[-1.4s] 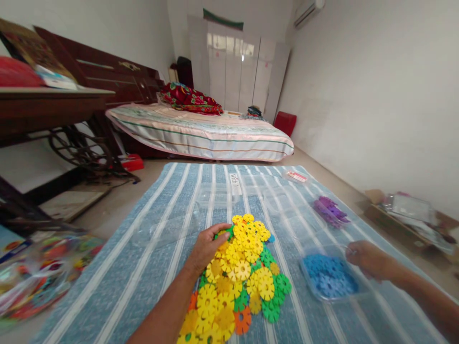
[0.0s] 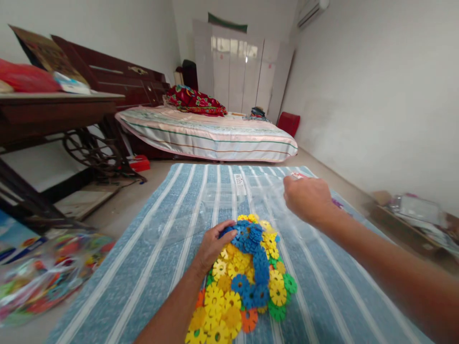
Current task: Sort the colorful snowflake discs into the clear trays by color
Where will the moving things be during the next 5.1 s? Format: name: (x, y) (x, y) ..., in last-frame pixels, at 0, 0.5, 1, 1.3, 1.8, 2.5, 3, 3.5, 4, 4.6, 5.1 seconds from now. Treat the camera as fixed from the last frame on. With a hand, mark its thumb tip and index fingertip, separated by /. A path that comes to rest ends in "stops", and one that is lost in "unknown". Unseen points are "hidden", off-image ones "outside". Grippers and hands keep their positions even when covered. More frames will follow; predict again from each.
clear plastic tray (blue discs): (273, 203) (336, 255) (348, 268) stops
clear plastic tray (purple discs): (338, 204) (338, 204) (335, 208) (333, 198) (250, 227) (272, 211) (332, 210) (340, 219) stops
left hand: (236, 231)/(236, 224) (238, 228)/(234, 223) (236, 228)/(233, 223) (234, 231)/(233, 224) (228, 225)/(234, 226) (226, 224)/(232, 223) (232, 226)/(229, 220) (231, 232)/(224, 225) (232, 237)/(223, 234) (249, 230)/(247, 231) (251, 251)/(249, 235)
right hand: (293, 189)/(292, 188) (347, 250)/(349, 255) (347, 210)/(348, 217) (353, 200)/(353, 208) (276, 224)/(274, 222) (295, 216)/(293, 217) (350, 205)/(350, 212) unknown

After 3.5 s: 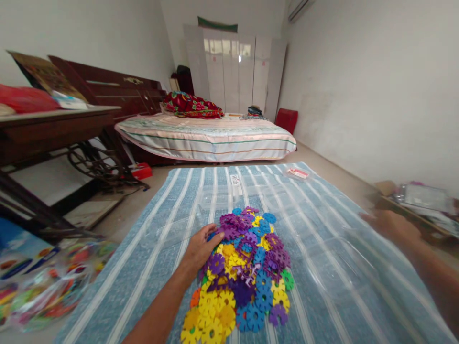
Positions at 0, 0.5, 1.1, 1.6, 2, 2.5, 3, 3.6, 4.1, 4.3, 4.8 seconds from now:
pile of colorful snowflake discs: (240, 270) (240, 275) (236, 277) stops
left hand: (224, 234)/(219, 227) (224, 238)/(217, 236) (239, 230)/(240, 232) (240, 251)/(240, 236) outside/(203, 300) (231, 281)/(225, 245) (233, 240)/(233, 214) (241, 232)/(233, 223) (239, 236)/(239, 241) (238, 241)/(236, 248) outside/(212, 284)

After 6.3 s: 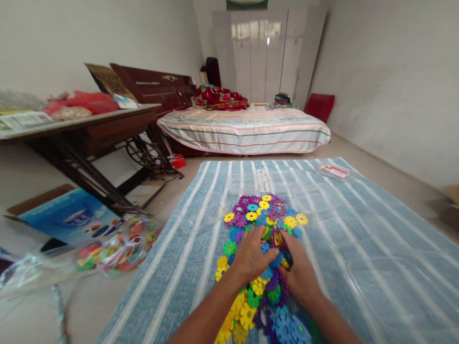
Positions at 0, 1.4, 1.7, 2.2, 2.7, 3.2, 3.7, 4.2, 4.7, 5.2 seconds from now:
left hand: (276, 250)/(267, 229) (263, 248)/(267, 230) (265, 241)/(258, 223) (266, 239)/(264, 221) (233, 332)/(230, 271) (257, 261)/(255, 232) (255, 256)/(250, 231) (263, 308)/(259, 264) (254, 266)/(256, 250) (261, 248)/(261, 237)
right hand: (282, 262)/(282, 233) (280, 298)/(273, 269) (290, 310)/(294, 261) (270, 258)/(276, 229) (274, 217)/(278, 209) (271, 264)/(269, 243) (278, 261)/(276, 238) (281, 276)/(283, 253) (273, 244)/(266, 244) (291, 283)/(284, 277)

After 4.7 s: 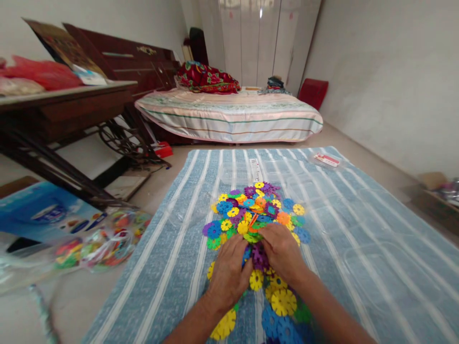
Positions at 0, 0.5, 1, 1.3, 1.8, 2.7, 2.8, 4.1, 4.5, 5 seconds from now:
pile of colorful snowflake discs: (257, 251) (257, 255) (253, 241) (255, 250) stops
purple snowflake piece: hidden hidden hidden (265, 249) (264, 250) (374, 213) (370, 210) stops
yellow snowflake disc: hidden hidden hidden hidden hidden hidden hidden (284, 264) (283, 261) (346, 248)
left hand: (248, 258)/(250, 243) (255, 240)/(255, 229) (252, 233)/(252, 228) (264, 319)/(270, 303) (269, 304)/(276, 292) (271, 293)/(279, 279) (267, 288)/(276, 274) (244, 294)/(234, 260) (247, 289)/(240, 257) (242, 265)/(237, 241)
right hand: (268, 236)/(260, 235) (285, 273)/(278, 267) (256, 270)/(256, 255) (282, 267)/(277, 261) (276, 262)/(271, 243) (382, 204)/(390, 207) (357, 226)/(356, 223) (289, 277)/(287, 260) (287, 271)/(281, 264) (356, 261)/(353, 258)

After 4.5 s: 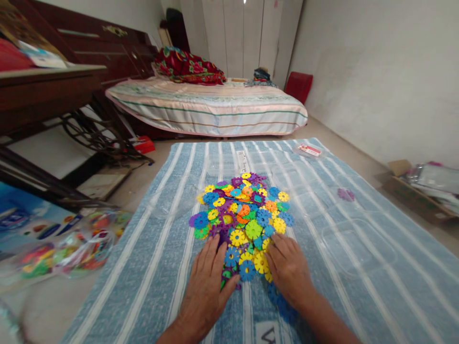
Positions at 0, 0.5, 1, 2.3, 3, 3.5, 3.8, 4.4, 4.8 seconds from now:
yellow snowflake disc: (268, 246) (323, 229) (348, 241) stops
blue snowflake disc: hidden hidden hidden hidden hidden (264, 215) (264, 215) (284, 176) (284, 176)
blue snowflake disc: (201, 221) (201, 221) (209, 213) (204, 216) stops
left hand: (234, 274)/(227, 245) (228, 252)/(222, 230) (216, 209)/(214, 206) (209, 212)/(208, 209) (208, 213)/(206, 211) (211, 212)/(210, 209) stops
right hand: (271, 254)/(265, 248) (329, 237)/(327, 234) (257, 240)/(256, 228) (260, 228)/(259, 231) (269, 213)/(267, 210) (268, 217)/(268, 213) (266, 215)/(266, 217) (269, 203)/(271, 200) (261, 197)/(268, 192)

